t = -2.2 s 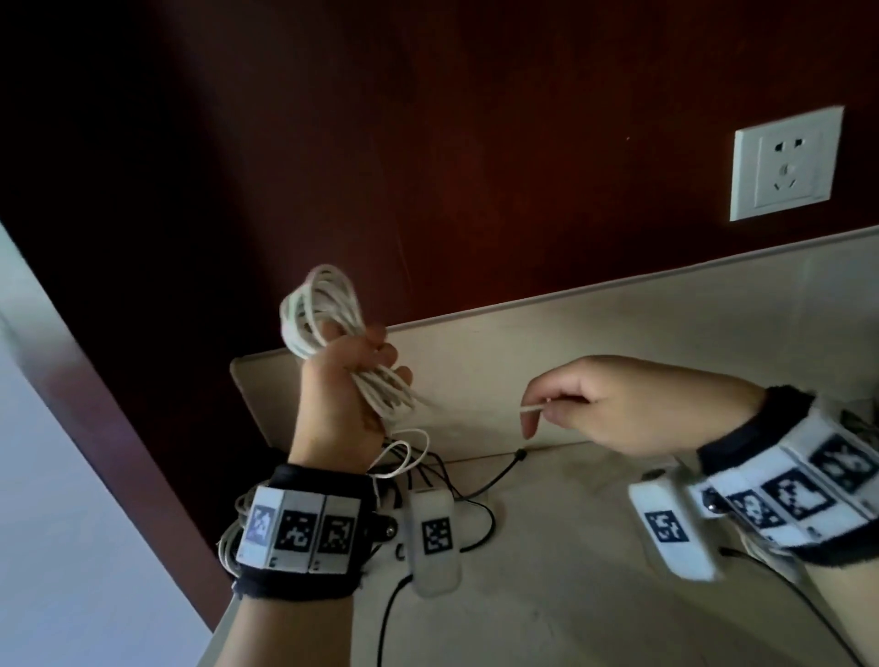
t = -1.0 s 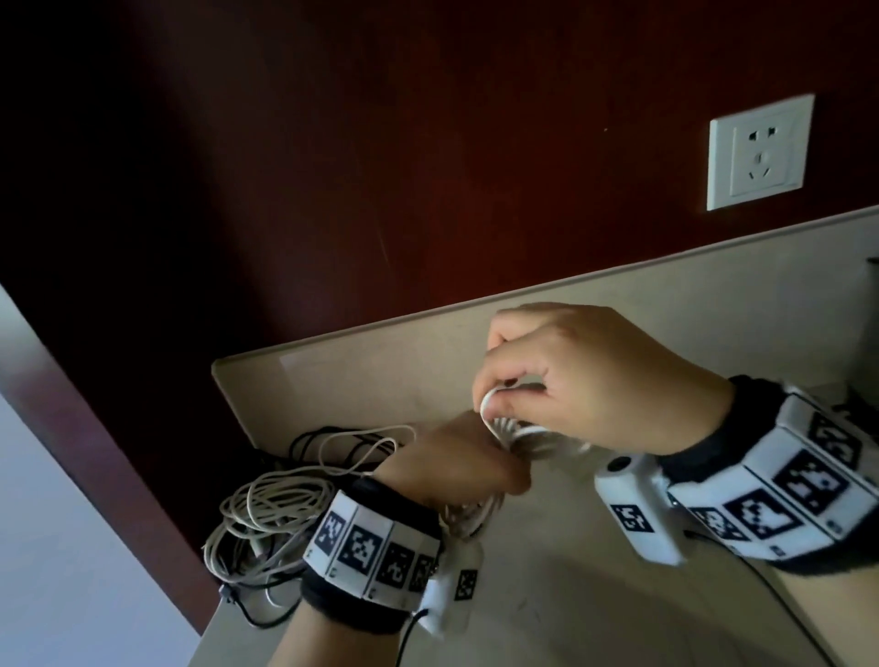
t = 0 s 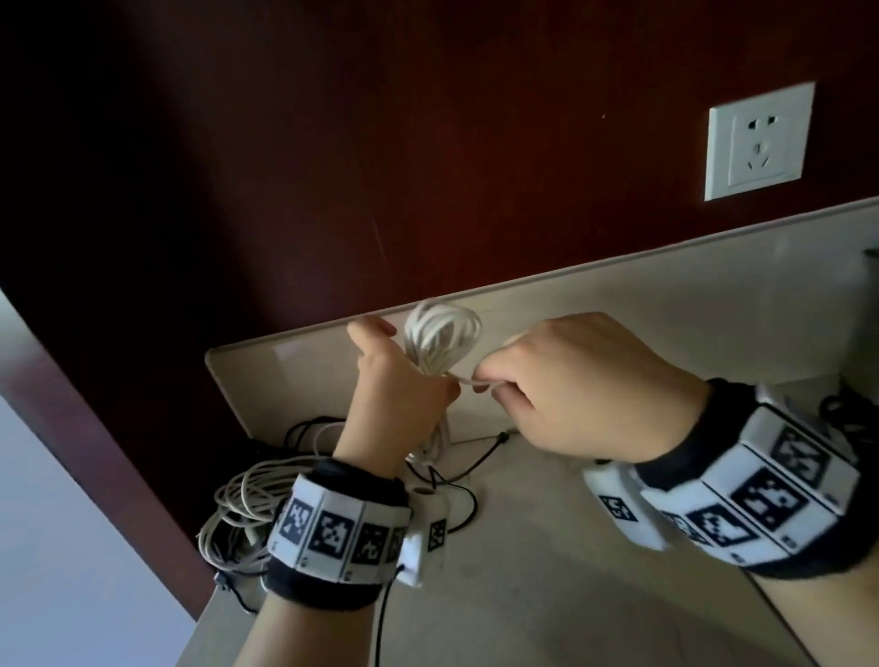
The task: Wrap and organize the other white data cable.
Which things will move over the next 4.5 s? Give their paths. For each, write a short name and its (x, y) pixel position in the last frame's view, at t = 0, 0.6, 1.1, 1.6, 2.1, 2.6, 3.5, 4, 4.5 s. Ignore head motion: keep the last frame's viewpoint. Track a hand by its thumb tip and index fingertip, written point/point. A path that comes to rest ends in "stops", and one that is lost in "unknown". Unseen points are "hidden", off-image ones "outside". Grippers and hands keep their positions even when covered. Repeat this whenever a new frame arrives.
coiled white data cable: (437, 369) (505, 392) (479, 372) (515, 399) (459, 294) (454, 302) (489, 324) (478, 326) (481, 330)
left hand: (450, 376)/(397, 325) (531, 421)/(479, 333) (473, 372)/(473, 387) (499, 401)/(487, 406) (446, 310)/(442, 320) (439, 309)/(457, 305) (496, 329)/(497, 300) (470, 337)/(484, 319) (474, 344)/(501, 321)
right hand: (490, 378)/(501, 413) (483, 364)/(486, 379) (493, 341)/(494, 358) (502, 362)/(513, 368) (490, 318)/(487, 365) (464, 333)/(455, 309) (529, 312)/(500, 301) (514, 312)/(487, 298) (501, 319)/(484, 302)

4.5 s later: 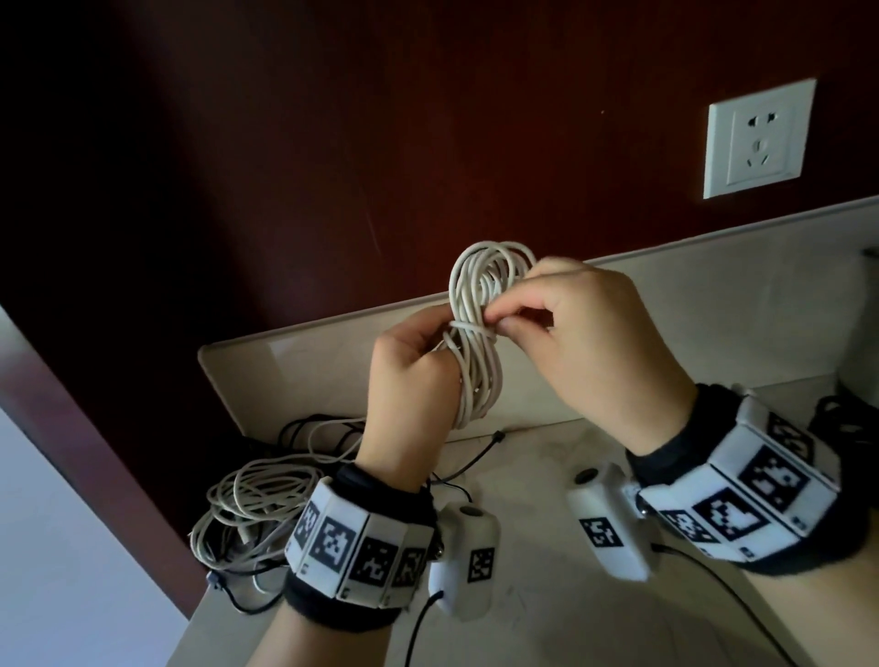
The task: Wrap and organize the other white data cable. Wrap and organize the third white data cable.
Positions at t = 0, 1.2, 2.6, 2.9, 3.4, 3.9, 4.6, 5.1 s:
coiled white data cable: (478, 327) (528, 349) (700, 460) stops
long white data cable: (258, 501) (258, 501) (258, 501) (258, 501) (258, 501) (277, 467) (290, 419) (457, 428)
left hand: (469, 343)/(496, 319) (505, 374)/(519, 334) (661, 434)/(671, 424) (513, 403)/(527, 387) (294, 370)/(310, 365) (266, 379)/(293, 373) (407, 418)/(336, 312) (443, 371)/(424, 316)
right hand: (496, 318)/(479, 300) (508, 338)/(536, 320) (698, 420)/(753, 421) (531, 427)/(575, 422) (353, 449)/(366, 441) (278, 507)/(273, 488) (344, 394)/(348, 363) (540, 479)/(551, 489)

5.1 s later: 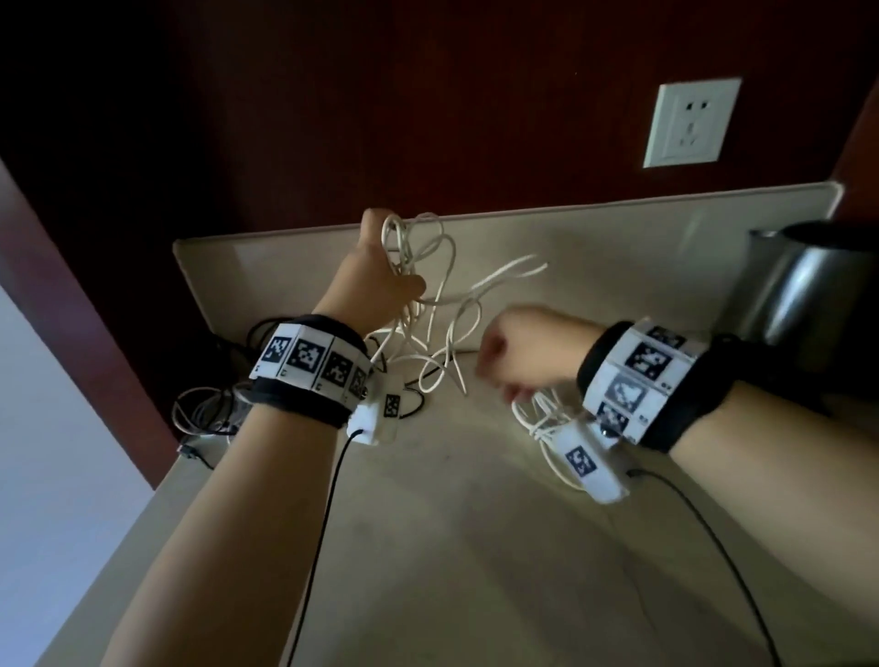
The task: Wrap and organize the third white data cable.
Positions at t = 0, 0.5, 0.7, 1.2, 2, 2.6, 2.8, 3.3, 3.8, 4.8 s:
coiled white data cable: (549, 426) (687, 358) (714, 343) stops
long white data cable: (429, 296) (491, 288) (514, 289) (526, 309) (540, 318) (566, 294) (566, 291) (594, 258) (590, 250) (562, 254)
left hand: (412, 280)/(400, 231) (465, 279)/(454, 226) (492, 279)/(473, 232) (486, 276)/(460, 267) (480, 305)/(500, 298) (482, 329)/(454, 272) (486, 356)/(477, 347) (493, 215)/(493, 260) (486, 230)/(491, 241) (401, 186)/(417, 202)
right hand: (480, 371)/(488, 380) (612, 409)/(609, 398) (599, 417)/(609, 399) (549, 322)/(578, 337) (508, 340)/(536, 339) (570, 259)/(570, 266) (573, 253)/(574, 261) (524, 251)/(542, 208) (526, 202)/(510, 211) (518, 222)/(517, 168)

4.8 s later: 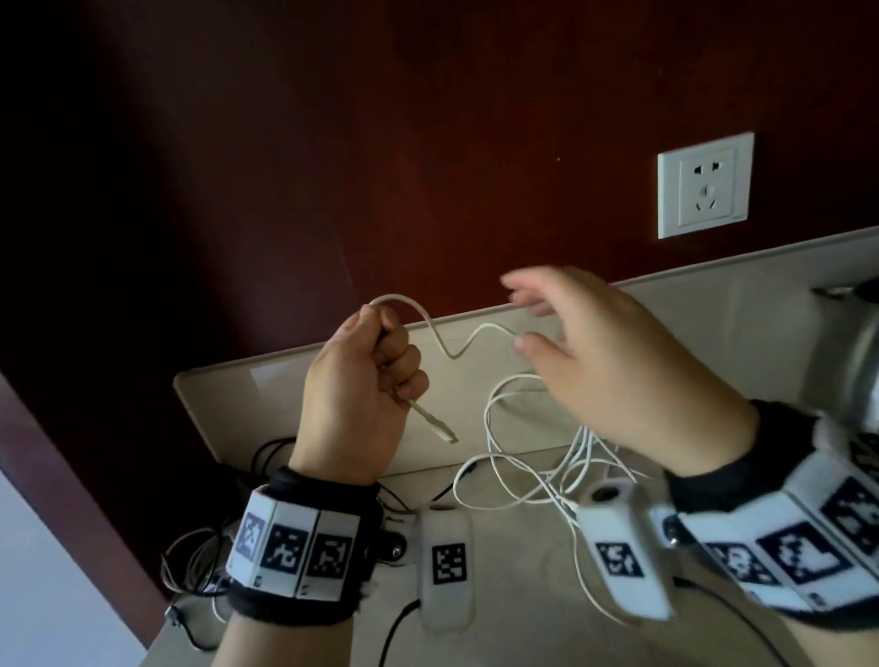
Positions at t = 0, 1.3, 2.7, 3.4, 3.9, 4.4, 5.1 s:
long white data cable: (529, 440) (536, 473) (559, 456) (525, 463) (527, 464) (508, 466) (534, 458)
left hand: (376, 307)/(390, 328) (281, 301)/(301, 325) (328, 321)/(340, 348) (436, 321)/(446, 360) (332, 305)/(342, 336) (418, 317)/(444, 348) (461, 341)/(469, 388)
right hand: (507, 338)/(500, 274) (518, 355)/(518, 378) (579, 308)/(554, 329) (479, 330)/(464, 330) (511, 339)/(549, 384) (491, 404)/(486, 405) (464, 366)/(501, 350)

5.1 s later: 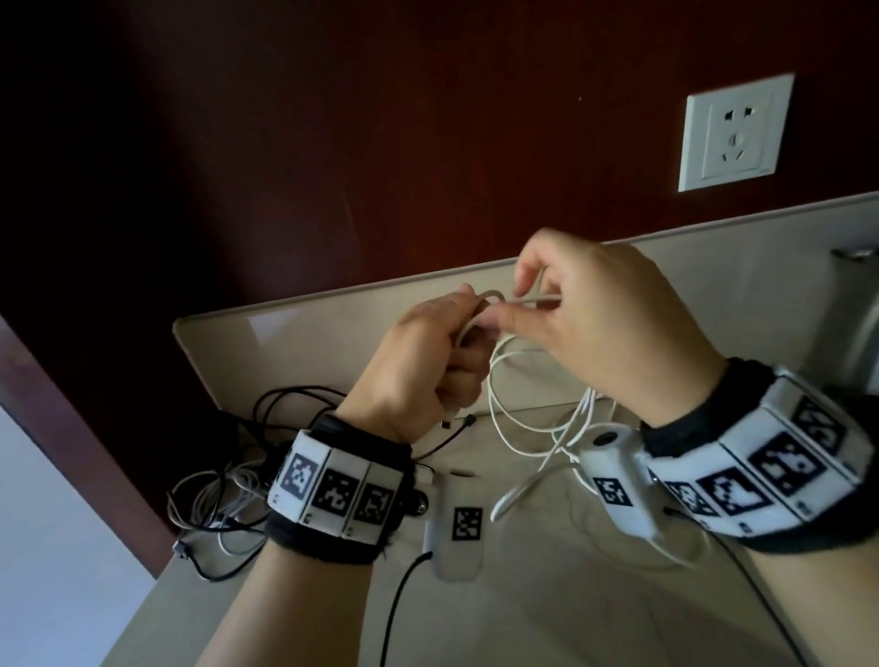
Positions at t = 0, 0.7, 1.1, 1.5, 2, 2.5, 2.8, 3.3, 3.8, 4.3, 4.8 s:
long white data cable: (543, 406) (552, 406) (539, 404) (552, 395) (508, 343) (512, 393) (518, 396) (552, 414) (502, 375) (485, 362) (489, 359)
left hand: (471, 288)/(479, 335) (461, 283)/(443, 329) (460, 284)/(455, 320) (343, 272)/(340, 294) (481, 286)/(489, 328) (456, 293)/(465, 331) (446, 324)/(445, 340) (495, 362)/(475, 399) (413, 294)/(410, 324) (454, 302)/(446, 322) (428, 275)/(428, 310)
right hand: (476, 310)/(514, 296) (508, 295)/(506, 329) (499, 285)/(494, 318) (568, 291)/(554, 320) (494, 370)/(504, 391) (492, 369)/(480, 397) (479, 332)/(482, 337) (588, 198)/(586, 254) (516, 312)/(517, 351) (490, 268)/(461, 331) (495, 325)/(494, 328)

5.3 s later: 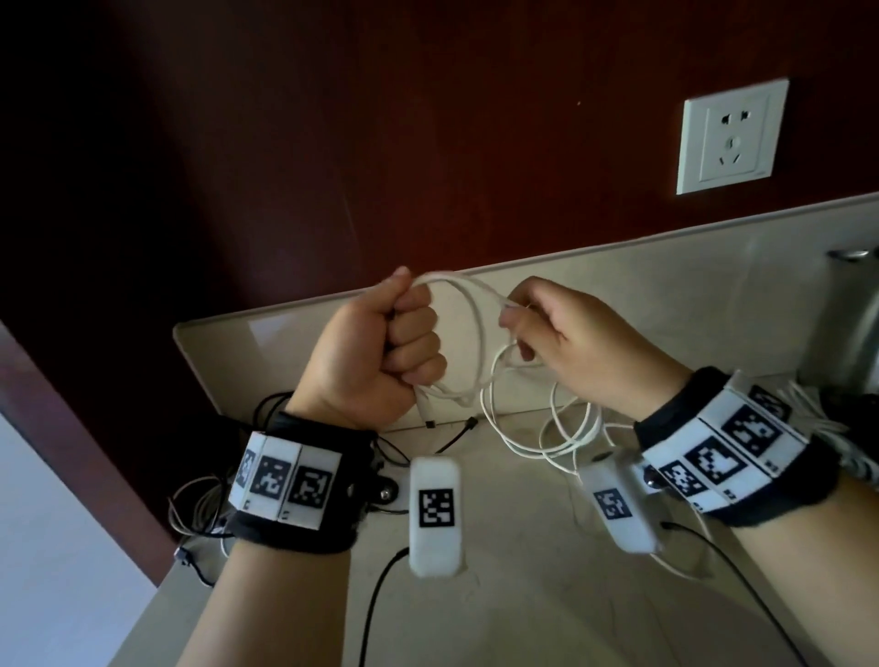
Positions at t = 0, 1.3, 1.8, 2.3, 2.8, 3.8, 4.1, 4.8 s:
long white data cable: (478, 358) (494, 363) (505, 364) (503, 375) (494, 350) (469, 338) (472, 339) (462, 328)
left hand: (407, 271)/(396, 308) (473, 308)/(480, 343) (482, 342)/(471, 326) (486, 401)/(551, 351) (495, 387)/(543, 322) (482, 285)/(523, 309) (479, 371)/(511, 333) (475, 352)/(502, 294)
right hand: (497, 309)/(504, 327) (476, 334)/(487, 308) (488, 300)/(510, 336) (495, 284)/(503, 320) (517, 265)/(516, 266) (455, 342)/(491, 336) (478, 298)/(501, 285) (491, 319)/(502, 375)

